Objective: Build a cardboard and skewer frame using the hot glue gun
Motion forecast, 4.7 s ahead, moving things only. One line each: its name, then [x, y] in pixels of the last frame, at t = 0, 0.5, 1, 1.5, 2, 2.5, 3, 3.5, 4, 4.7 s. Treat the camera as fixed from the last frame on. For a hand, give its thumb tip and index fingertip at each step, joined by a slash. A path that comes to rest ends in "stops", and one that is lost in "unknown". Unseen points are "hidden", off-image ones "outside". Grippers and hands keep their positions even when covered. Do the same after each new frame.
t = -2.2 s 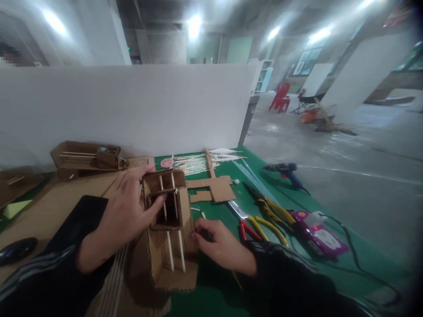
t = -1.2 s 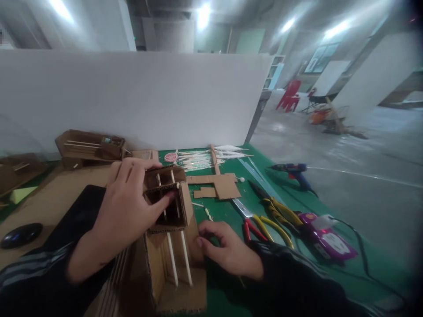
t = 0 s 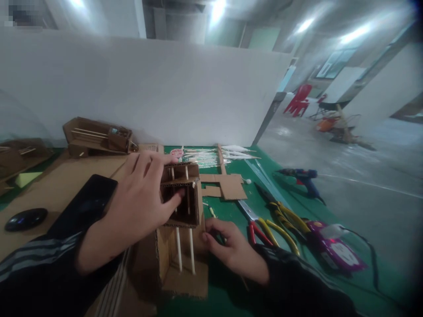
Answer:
cardboard and skewer frame: [182, 226] [182, 225] [183, 221] [186, 216] [187, 216] [186, 215] [185, 214] [185, 214] [185, 214] [189, 211]
left hand: [177, 186]/[177, 162] [175, 185]/[175, 165] [173, 183]/[175, 164] [174, 183]/[180, 171] [175, 181]/[179, 173] [173, 180]/[179, 173] [181, 186]/[177, 171] [179, 186]/[179, 171] [179, 184]/[179, 169] [187, 195]/[188, 160]
right hand: [202, 234]/[209, 243] [202, 232]/[210, 243] [205, 229]/[211, 239] [207, 223]/[207, 229] [207, 223]/[206, 228] [207, 223]/[207, 229] [206, 225]/[205, 229] [206, 224]/[205, 229] [206, 225]/[206, 230] [208, 221]/[206, 227]

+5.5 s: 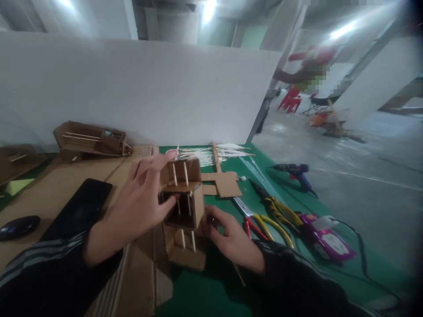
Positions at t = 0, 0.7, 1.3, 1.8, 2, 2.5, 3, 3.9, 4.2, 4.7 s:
cardboard and skewer frame: [183, 213] [183, 215] [183, 213] [182, 214] [184, 214] [180, 217] [185, 215] [181, 213] [174, 217] [181, 218]
left hand: [170, 188]/[178, 154] [175, 192]/[175, 154] [175, 195]/[178, 157] [177, 194]/[177, 156] [177, 200]/[181, 160] [170, 190]/[175, 158] [181, 208]/[192, 173] [177, 200]/[183, 165] [153, 173]/[155, 143] [171, 199]/[179, 161]

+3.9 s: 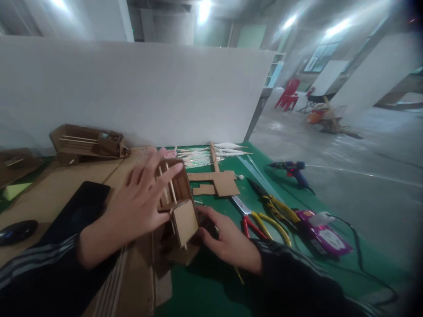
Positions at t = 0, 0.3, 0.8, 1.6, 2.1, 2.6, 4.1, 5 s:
cardboard and skewer frame: [178, 213] [171, 218] [179, 219] [182, 220] [178, 219] [177, 210] [183, 211] [184, 210]
left hand: [174, 201]/[179, 166] [149, 174]/[151, 145] [168, 199]/[175, 161] [165, 200]/[176, 166] [161, 195]/[163, 154] [160, 197]/[143, 144] [167, 196]/[166, 177] [170, 199]/[176, 199]
right hand: [200, 230]/[191, 208] [201, 231]/[190, 210] [203, 230]/[191, 209] [206, 230]/[192, 208] [208, 231]/[191, 210] [210, 226]/[199, 206] [206, 223]/[200, 212] [204, 224]/[198, 207]

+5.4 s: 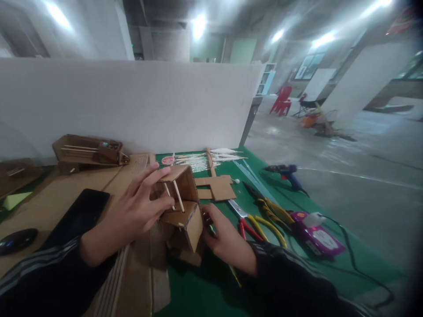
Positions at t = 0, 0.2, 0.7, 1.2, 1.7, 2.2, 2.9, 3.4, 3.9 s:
cardboard and skewer frame: [181, 214] [181, 214] [181, 212] [178, 211] [179, 210] [178, 209] [181, 205] stops
left hand: [166, 201]/[170, 202] [165, 202]/[170, 203] [157, 203]/[165, 205] unknown
right hand: [202, 228]/[195, 212] [201, 228]/[194, 212] [203, 226]/[195, 211] [202, 226]/[196, 212] [203, 226]/[195, 211] [204, 225]/[195, 211] [204, 224]/[197, 206] [205, 220]/[201, 206] [202, 229]/[197, 218]

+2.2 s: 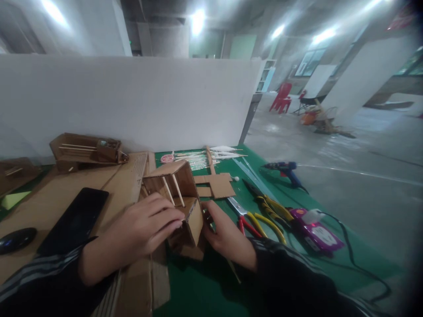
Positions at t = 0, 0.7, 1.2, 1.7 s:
cardboard and skewer frame: [178, 207] [180, 203] stops
left hand: [176, 220]/[184, 220] [178, 272]/[181, 282] [182, 287]/[177, 300] [190, 250]/[194, 255]

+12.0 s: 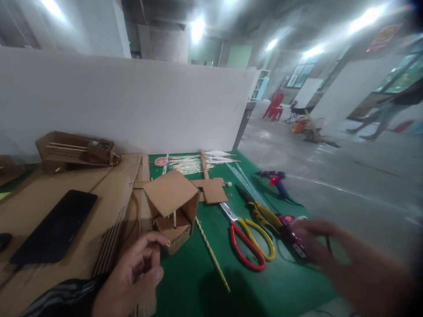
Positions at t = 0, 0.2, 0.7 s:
tiny skewer piece: [168, 244] [177, 247] [178, 256]
left hand: [163, 261]/[165, 242] [163, 275]/[172, 246] [164, 272]/[171, 259]

